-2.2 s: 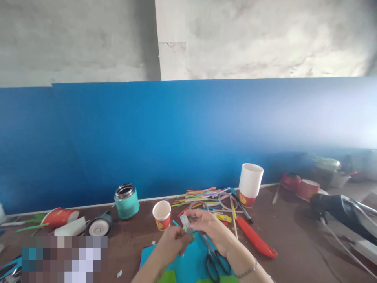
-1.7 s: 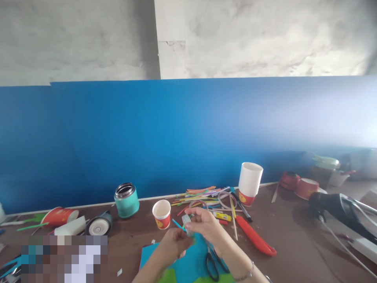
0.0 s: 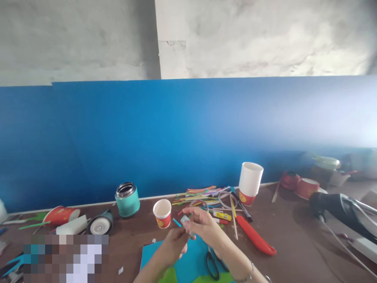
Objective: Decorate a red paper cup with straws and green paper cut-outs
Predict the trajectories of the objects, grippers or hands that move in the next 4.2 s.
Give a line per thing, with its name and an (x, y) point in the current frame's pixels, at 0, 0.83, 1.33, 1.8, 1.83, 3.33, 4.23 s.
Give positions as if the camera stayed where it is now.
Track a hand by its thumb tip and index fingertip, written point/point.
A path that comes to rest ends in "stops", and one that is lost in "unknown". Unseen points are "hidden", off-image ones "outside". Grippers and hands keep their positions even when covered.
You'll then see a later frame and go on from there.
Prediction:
black-handled scissors: (212, 259) (212, 259) (212, 259) (212, 259) (212, 259) (218, 240) (209, 238)
roll of clear tape: (188, 226) (195, 227) (194, 232) (193, 236) (193, 239) (181, 241) (180, 239)
bundle of green and white straws: (187, 234) (182, 218) (183, 218) (186, 221) (187, 221) (179, 226) (179, 224)
left hand: (192, 227)/(194, 239) (182, 215)/(183, 226) (183, 213)/(180, 225) (187, 223)/(185, 232) (187, 223)/(185, 232) (177, 227)/(180, 226) (176, 224)/(180, 223)
right hand: (183, 221)/(182, 212) (190, 220)/(187, 222) (192, 225)/(188, 224) (189, 227)/(190, 228) (190, 227)/(190, 229) (227, 245)/(216, 237) (216, 249)/(206, 235)

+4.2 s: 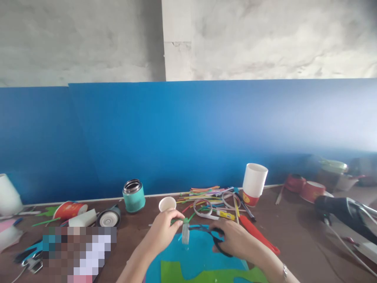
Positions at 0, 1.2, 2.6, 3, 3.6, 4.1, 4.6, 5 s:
black-handled scissors: (213, 235) (194, 233) (218, 257) (218, 257) (218, 257) (214, 241) (213, 239) (214, 236)
roll of clear tape: (186, 234) (194, 251) (195, 230) (195, 232) (195, 237) (192, 240) (191, 237) (190, 234)
bundle of green and white straws: (184, 221) (184, 234) (189, 217) (189, 218) (189, 222) stops
left hand: (182, 220)/(185, 220) (187, 244)/(188, 233) (186, 219)/(189, 219) (190, 219)/(189, 223) (189, 221)/(188, 229) (191, 223)/(185, 230) (187, 228)/(186, 229) (185, 225)/(187, 227)
right hand: (220, 246)/(210, 233) (194, 236)/(189, 236) (194, 229)/(192, 232) (193, 232)/(191, 234) (196, 242)/(191, 239) (227, 258)/(218, 240) (226, 250)/(215, 226) (227, 247)/(213, 232)

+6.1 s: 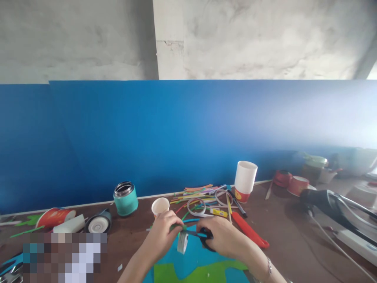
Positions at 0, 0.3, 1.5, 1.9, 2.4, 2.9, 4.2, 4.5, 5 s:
black-handled scissors: (202, 235) (199, 231) (197, 251) (201, 248) stops
roll of clear tape: (183, 242) (187, 237) (201, 230) stops
bundle of green and white straws: (181, 227) (178, 226) (184, 226) (187, 225) (190, 223) (194, 221) (189, 236) (187, 227) (189, 232)
left hand: (182, 225)/(184, 230) (181, 220)/(182, 221) (187, 225)/(184, 222) (191, 227)/(184, 223) (193, 229)/(186, 220) (193, 230)/(193, 231) (195, 240)/(188, 244) (192, 229)/(189, 233) (192, 237)/(188, 238)
right hand: (210, 242)/(198, 234) (210, 240)/(198, 228) (203, 254)/(197, 233) (190, 219)/(189, 228) (190, 217)/(191, 227) (191, 215)/(194, 225) (198, 246)/(195, 248) (192, 225)/(195, 226) (188, 230)/(192, 229)

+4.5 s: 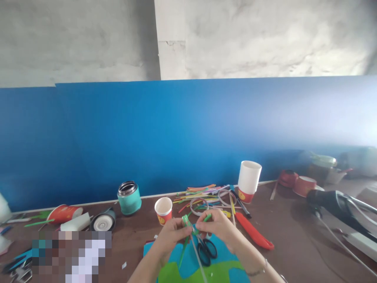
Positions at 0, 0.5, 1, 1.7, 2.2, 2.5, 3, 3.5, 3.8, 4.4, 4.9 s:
red paper cup: (164, 210) (164, 210) (164, 210) (164, 210) (164, 209) (167, 210) (182, 219) (187, 222) stops
bundle of green and white straws: (190, 226) (192, 232) (195, 221) (195, 225) (205, 212) (204, 202) (203, 211) (194, 214) stops
left hand: (195, 229)/(192, 233) (195, 237)/(191, 237) (187, 222)/(188, 223) (193, 227)/(190, 231) (172, 210)/(150, 195) (174, 216)/(165, 203) (189, 228)/(177, 207) (195, 232)/(183, 208) stops
right hand: (195, 225)/(198, 226) (191, 230)/(195, 229) (196, 216)/(199, 220) (192, 222)/(193, 223) (204, 202)/(201, 203) (205, 199)/(203, 197) (205, 209)/(200, 207) (194, 214)/(188, 213) stops

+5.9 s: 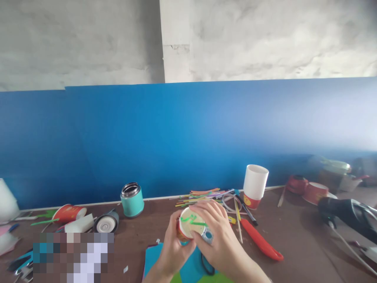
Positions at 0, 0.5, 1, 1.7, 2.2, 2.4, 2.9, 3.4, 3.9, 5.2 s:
red paper cup: (190, 224) (192, 226) (195, 234) (203, 249) (196, 232) (184, 222) (190, 228) (192, 229) (192, 230) (194, 236)
bundle of green and white straws: (193, 220) (197, 222) (198, 228) (207, 236) (195, 233) (187, 225) (192, 230) (196, 231) (198, 235) (202, 243)
left hand: (195, 236)/(188, 214) (199, 238)/(193, 217) (200, 246)/(199, 219) (203, 261)/(206, 229) (200, 244)/(193, 216) (185, 230)/(174, 210) (184, 233)/(181, 215) (187, 235)/(186, 217) (187, 235)/(184, 216) (191, 244)/(188, 222)
right hand: (195, 229)/(186, 212) (199, 229)/(196, 236) (204, 235)/(197, 241) (196, 222)/(195, 230) (209, 205)/(203, 202) (208, 205)/(207, 215) (196, 214)/(193, 217) (196, 211)/(199, 219) (193, 218)/(197, 233) (199, 221)/(200, 231)

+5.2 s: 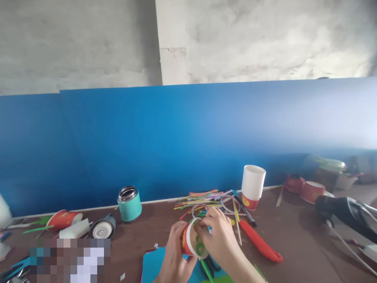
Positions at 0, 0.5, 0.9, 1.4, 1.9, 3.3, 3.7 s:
bundle of green and white straws: (200, 246) (201, 247) (200, 250) (202, 262) (204, 267) (200, 249) (200, 249)

